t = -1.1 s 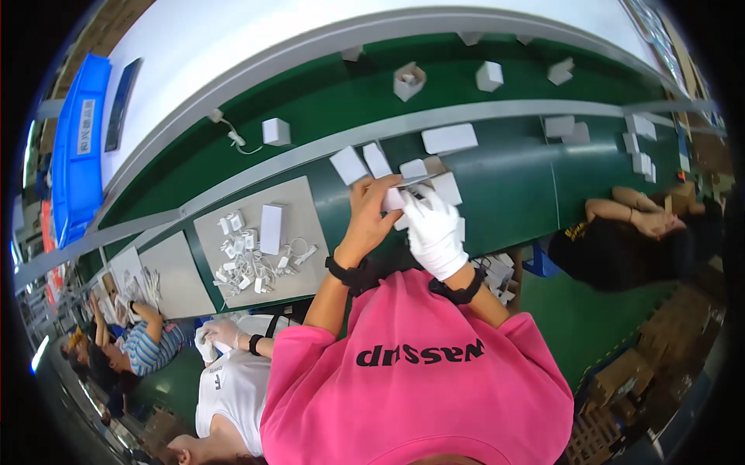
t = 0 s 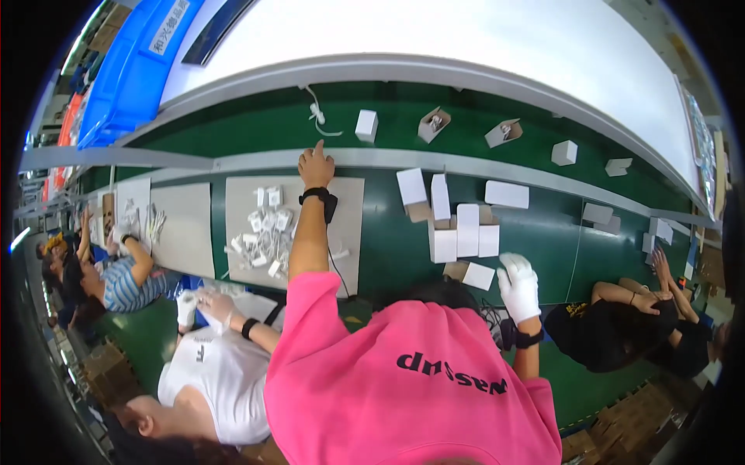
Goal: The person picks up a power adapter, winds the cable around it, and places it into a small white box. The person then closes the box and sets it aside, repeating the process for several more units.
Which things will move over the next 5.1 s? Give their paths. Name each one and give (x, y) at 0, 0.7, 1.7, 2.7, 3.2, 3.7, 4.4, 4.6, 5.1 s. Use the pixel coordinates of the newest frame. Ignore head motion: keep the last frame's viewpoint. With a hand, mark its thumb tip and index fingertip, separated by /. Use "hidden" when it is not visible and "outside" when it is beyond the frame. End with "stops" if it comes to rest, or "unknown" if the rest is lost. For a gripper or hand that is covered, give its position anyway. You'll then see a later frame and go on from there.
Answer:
white power adapter with cable: (315, 109) (305, 115) (532, 320) (525, 303) hidden hidden hidden hidden hidden
small white cardboard box: (475, 276) (475, 276) hidden hidden (473, 272) (451, 284) (487, 273) (482, 270) (469, 269)
left hand: (329, 162)/(320, 145) (320, 132)/(321, 131) (474, 273)/(478, 262) (482, 291)/(500, 277) (451, 271)/(450, 267) (445, 287)/(447, 282) (483, 284)/(501, 260) (471, 277)/(482, 250) (460, 273)/(478, 259)
right hand: (502, 272)/(505, 258) (494, 285)/(495, 272) (475, 293)/(502, 275) (505, 286)/(500, 272) (492, 270)/(497, 267) (457, 296)/(462, 293) (478, 299)/(492, 283) (491, 306)/(500, 287) (482, 290)/(488, 284)

